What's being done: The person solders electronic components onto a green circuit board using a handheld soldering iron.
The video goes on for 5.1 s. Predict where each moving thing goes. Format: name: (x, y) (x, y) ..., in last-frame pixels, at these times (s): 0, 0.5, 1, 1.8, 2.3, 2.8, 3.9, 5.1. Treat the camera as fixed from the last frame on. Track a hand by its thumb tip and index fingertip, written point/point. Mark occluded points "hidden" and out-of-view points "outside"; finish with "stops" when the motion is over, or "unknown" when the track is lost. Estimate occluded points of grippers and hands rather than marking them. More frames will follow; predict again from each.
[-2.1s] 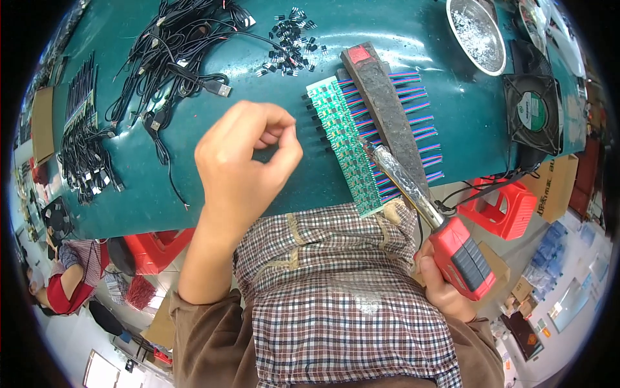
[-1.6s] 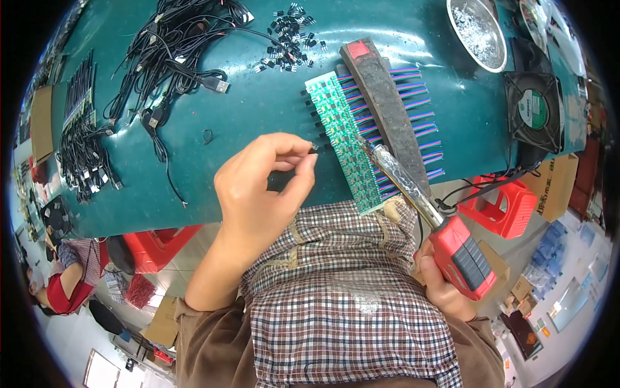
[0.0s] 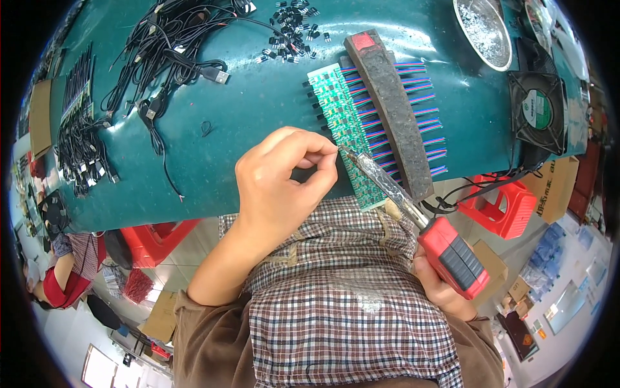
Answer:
red soldering iron gun: (430, 227) (431, 228) (433, 229) (550, 128) (532, 175) (507, 191) (433, 236) (431, 236)
small black three-pin component: hidden hidden hidden hidden (267, 54) (262, 85) (341, 160) (341, 157)
right hand: (407, 259)/(416, 250) (410, 259)/(418, 249) (411, 259)/(421, 253) (514, 137)/(516, 132) (500, 201)/(505, 190) (474, 223)/(482, 208) (409, 268)/(418, 253) (413, 263)/(419, 254)

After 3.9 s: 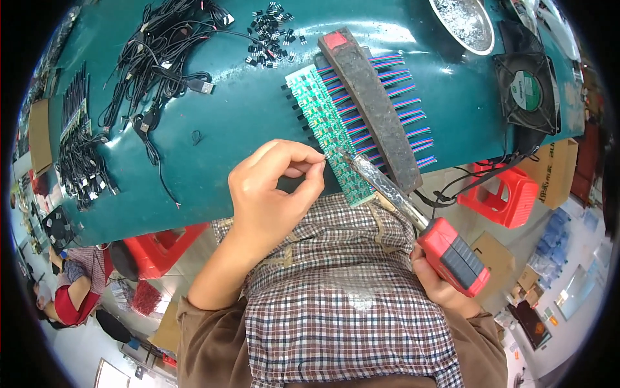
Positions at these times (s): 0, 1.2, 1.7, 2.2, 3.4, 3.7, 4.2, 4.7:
red soldering iron gun: (429, 229) (427, 229) (430, 232) (425, 231) (449, 230) (447, 230) (442, 233) (426, 233)
small black three-pin component: hidden hidden hidden hidden (252, 74) (258, 104) (324, 164) (331, 165)
left hand: (315, 164)/(316, 156) (313, 163)/(317, 155) (315, 163)/(318, 156) (313, 163)/(317, 155) (254, 85)/(245, 82) (252, 113)/(246, 104) (313, 170)/(312, 163) (322, 170)/(321, 164)

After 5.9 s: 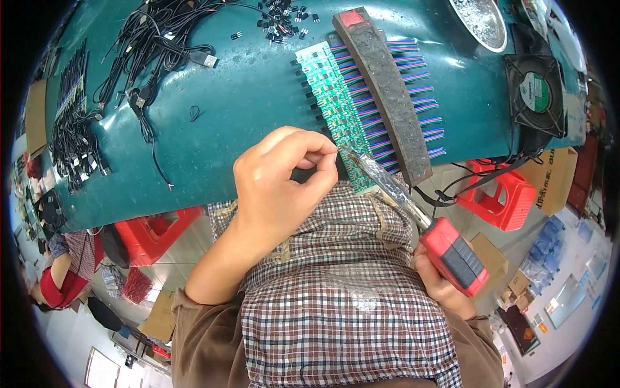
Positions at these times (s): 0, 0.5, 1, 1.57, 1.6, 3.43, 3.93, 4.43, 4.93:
red soldering iron gun: (431, 228) (430, 231) (444, 229) (444, 229) (444, 229) (430, 234) (431, 237) (438, 236) (444, 234)
small black three-pin component: (236, 36) (236, 36) (236, 36) (263, 66) (275, 79) (340, 159) stops
left hand: (323, 154)/(327, 147) (324, 153)/(327, 146) (303, 129)/(300, 117) (257, 71)/(252, 66) (267, 83)/(262, 77) (327, 165)/(330, 158) (327, 165)/(330, 158) (327, 164)/(330, 157) (261, 60)/(258, 53)

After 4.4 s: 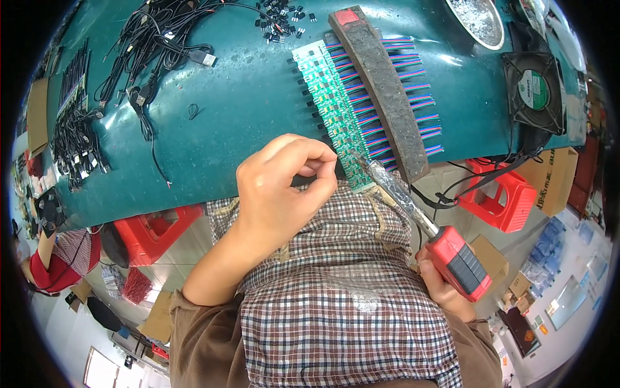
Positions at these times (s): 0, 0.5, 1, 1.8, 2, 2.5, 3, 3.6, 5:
small black three-pin component: hidden hidden (258, 56) (298, 35) hidden hidden hidden hidden hidden
small black three-pin component: hidden hidden hidden hidden hidden hidden (261, 35) (285, 120) (341, 166)
left hand: (325, 163)/(327, 155) (259, 60)/(257, 53) (253, 63)/(250, 58) (293, 42)/(287, 34) outside outside (253, 40)/(243, 38) (279, 129)/(275, 119) (330, 170)/(330, 164)

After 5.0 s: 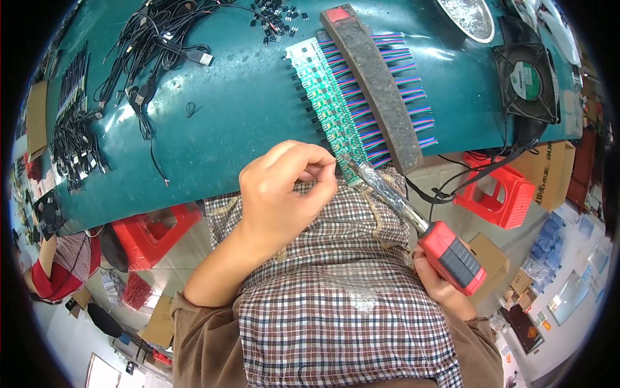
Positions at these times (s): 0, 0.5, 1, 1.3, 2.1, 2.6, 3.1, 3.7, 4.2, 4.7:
red soldering iron gun: (428, 231) (429, 232) (434, 235) (435, 235) (440, 232) (441, 230) (440, 230) (438, 237) (427, 236) (429, 239)
small black three-pin component: hidden hidden hidden hidden (267, 42) (263, 47) (263, 94) (341, 172) stops

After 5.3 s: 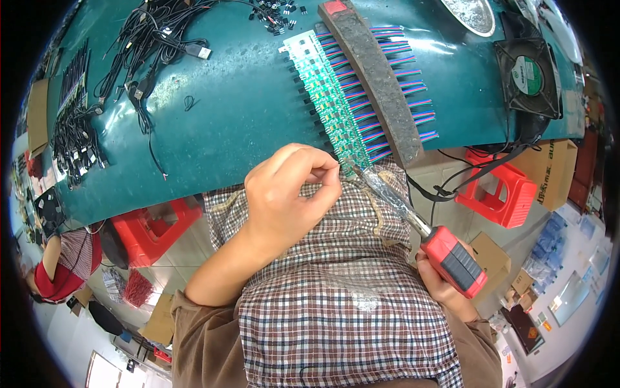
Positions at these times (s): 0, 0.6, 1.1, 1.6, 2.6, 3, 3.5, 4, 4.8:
red soldering iron gun: (431, 236) (431, 237) (439, 239) (490, 233) (477, 226) (464, 232) (443, 243) (429, 236) (429, 238)
small black three-pin component: hidden hidden hidden hidden (248, 76) (279, 113) (332, 171) (343, 173) (343, 172)
right hand: (415, 259)/(425, 249) (415, 258)/(425, 251) (419, 258)/(427, 254) (481, 235)/(496, 238) (446, 261)/(447, 246) (436, 266)/(432, 243) (412, 269)/(422, 255) stops

